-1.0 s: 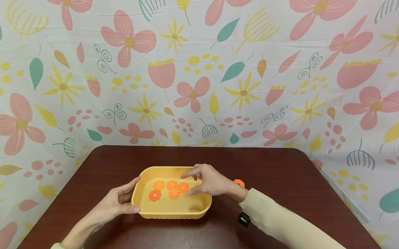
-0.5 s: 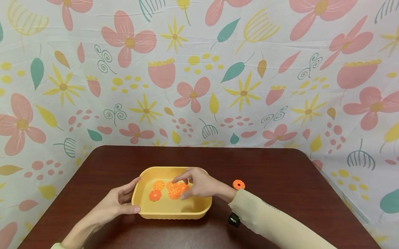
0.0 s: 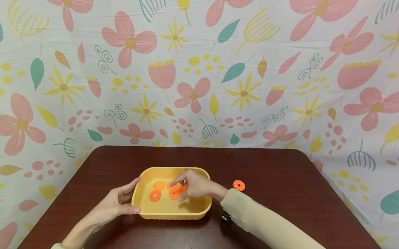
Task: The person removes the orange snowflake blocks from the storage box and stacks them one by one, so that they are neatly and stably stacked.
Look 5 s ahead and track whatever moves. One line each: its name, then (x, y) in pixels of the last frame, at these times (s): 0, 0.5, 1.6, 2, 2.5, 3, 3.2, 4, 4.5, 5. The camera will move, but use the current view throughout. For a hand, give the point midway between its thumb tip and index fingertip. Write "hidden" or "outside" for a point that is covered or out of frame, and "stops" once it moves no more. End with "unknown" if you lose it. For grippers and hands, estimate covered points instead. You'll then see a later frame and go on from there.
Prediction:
orange snowflake block: (174, 194) (174, 194) (174, 197) (172, 198) (171, 200) (172, 199) (173, 198) (182, 186) (197, 178) (213, 174)
right hand: (181, 194) (181, 194) (181, 198) (180, 200) (179, 202) (179, 201) (181, 198) (188, 187) (203, 179) (219, 176)

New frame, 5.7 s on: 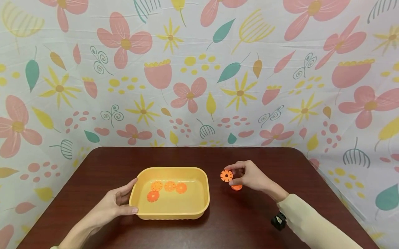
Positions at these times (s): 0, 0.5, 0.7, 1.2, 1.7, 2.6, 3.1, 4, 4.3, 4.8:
orange snowflake block: (226, 176) (234, 178) (235, 179) (238, 180) (238, 182) stops
right hand: (233, 177) (240, 180) (242, 180) (245, 181) (245, 182) (244, 184) (244, 184) (243, 183) (244, 182) (237, 181)

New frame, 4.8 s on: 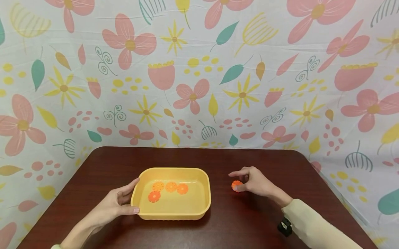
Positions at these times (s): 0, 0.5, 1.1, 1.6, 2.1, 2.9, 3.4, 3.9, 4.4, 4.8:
orange snowflake block: (171, 187) (171, 187) (171, 187) (171, 187) (171, 187) (171, 187) (171, 187) (171, 192) (171, 193) (170, 198)
right hand: (238, 183) (229, 181) (214, 181) (195, 183) (184, 188) (178, 188) (178, 188) (177, 192) (177, 194) (178, 198)

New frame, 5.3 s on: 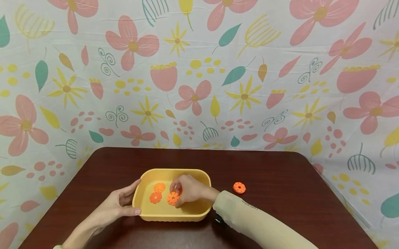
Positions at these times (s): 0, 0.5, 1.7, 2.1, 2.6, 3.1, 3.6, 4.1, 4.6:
orange snowflake block: (173, 199) (173, 200) (176, 195) (178, 193) (184, 191) (191, 189) (201, 187) (213, 186) (223, 185)
right hand: (180, 201) (179, 202) (183, 197) (185, 195) (190, 192) (197, 190) (208, 189) (218, 189) (229, 187)

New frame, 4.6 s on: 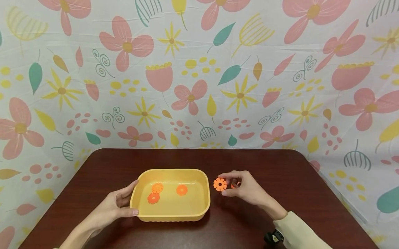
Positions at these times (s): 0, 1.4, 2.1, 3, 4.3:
orange snowflake block: (220, 184) (239, 184) stops
right hand: (226, 186) (246, 184) stops

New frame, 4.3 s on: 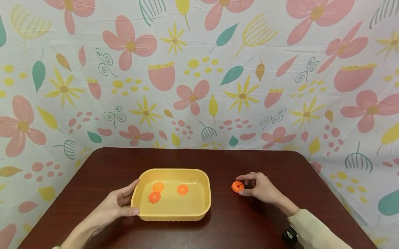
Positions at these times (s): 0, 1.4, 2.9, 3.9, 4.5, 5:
orange snowflake block: (183, 190) (183, 190) (183, 190) (180, 192) (176, 196) (173, 197)
right hand: (244, 186) (210, 184) (187, 192) (184, 196) (183, 197) (180, 199)

